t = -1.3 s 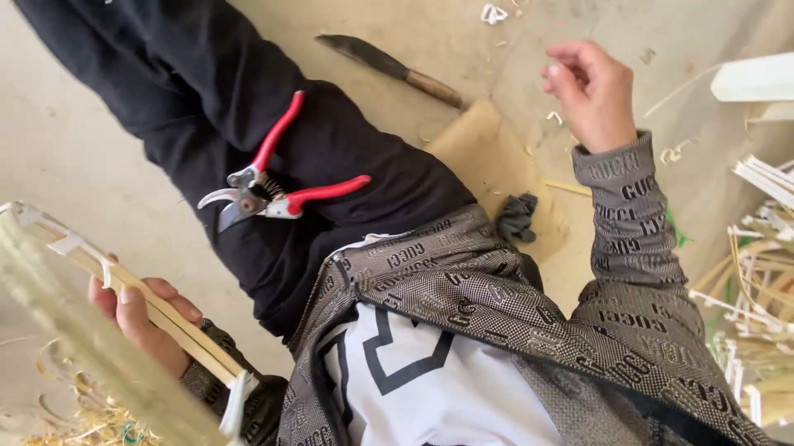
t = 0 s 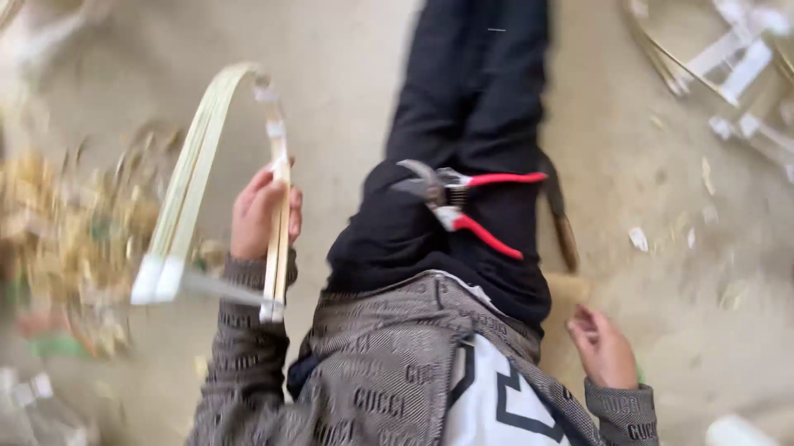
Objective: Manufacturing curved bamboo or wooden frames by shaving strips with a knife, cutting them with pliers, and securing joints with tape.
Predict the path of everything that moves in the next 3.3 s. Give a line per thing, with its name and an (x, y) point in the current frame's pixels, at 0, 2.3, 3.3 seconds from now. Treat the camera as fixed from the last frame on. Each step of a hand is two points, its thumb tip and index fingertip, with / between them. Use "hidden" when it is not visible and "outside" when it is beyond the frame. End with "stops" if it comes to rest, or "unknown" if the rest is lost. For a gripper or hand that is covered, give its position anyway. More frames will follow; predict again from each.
curved bamboo frame with white crossbar: (211, 192) hidden (158, 152)
right hand: (571, 325)/(581, 305) (394, 143)/(398, 90) (427, 84)/(424, 68)

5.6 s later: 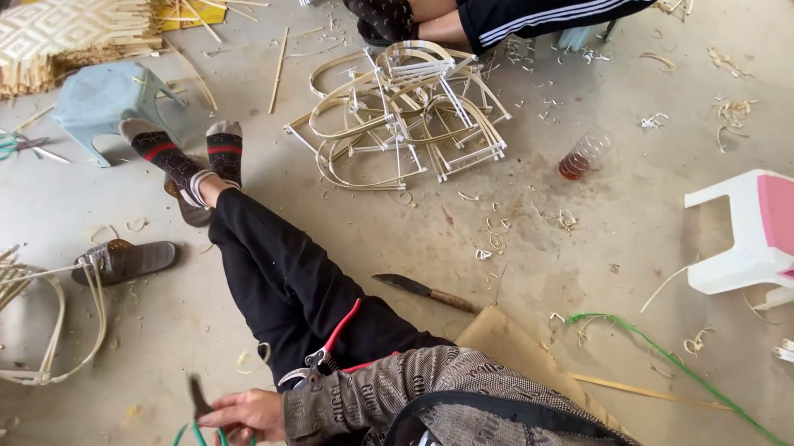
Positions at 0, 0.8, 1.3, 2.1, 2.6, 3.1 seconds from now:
curved bamboo frame with white crossbar: hidden hidden hidden outside outside (264, 444)
green-handled scissors: (205, 421) (222, 392) (228, 381) (252, 373) (242, 362) (309, 359)
left hand: (226, 426)/(211, 418) (186, 439)/(176, 433) unknown
right hand: (209, 420)/(202, 428) (218, 380)/(205, 384) (228, 366)/(218, 370) (267, 340)/(257, 342) (272, 328)/(257, 335) (323, 341)/(308, 332)

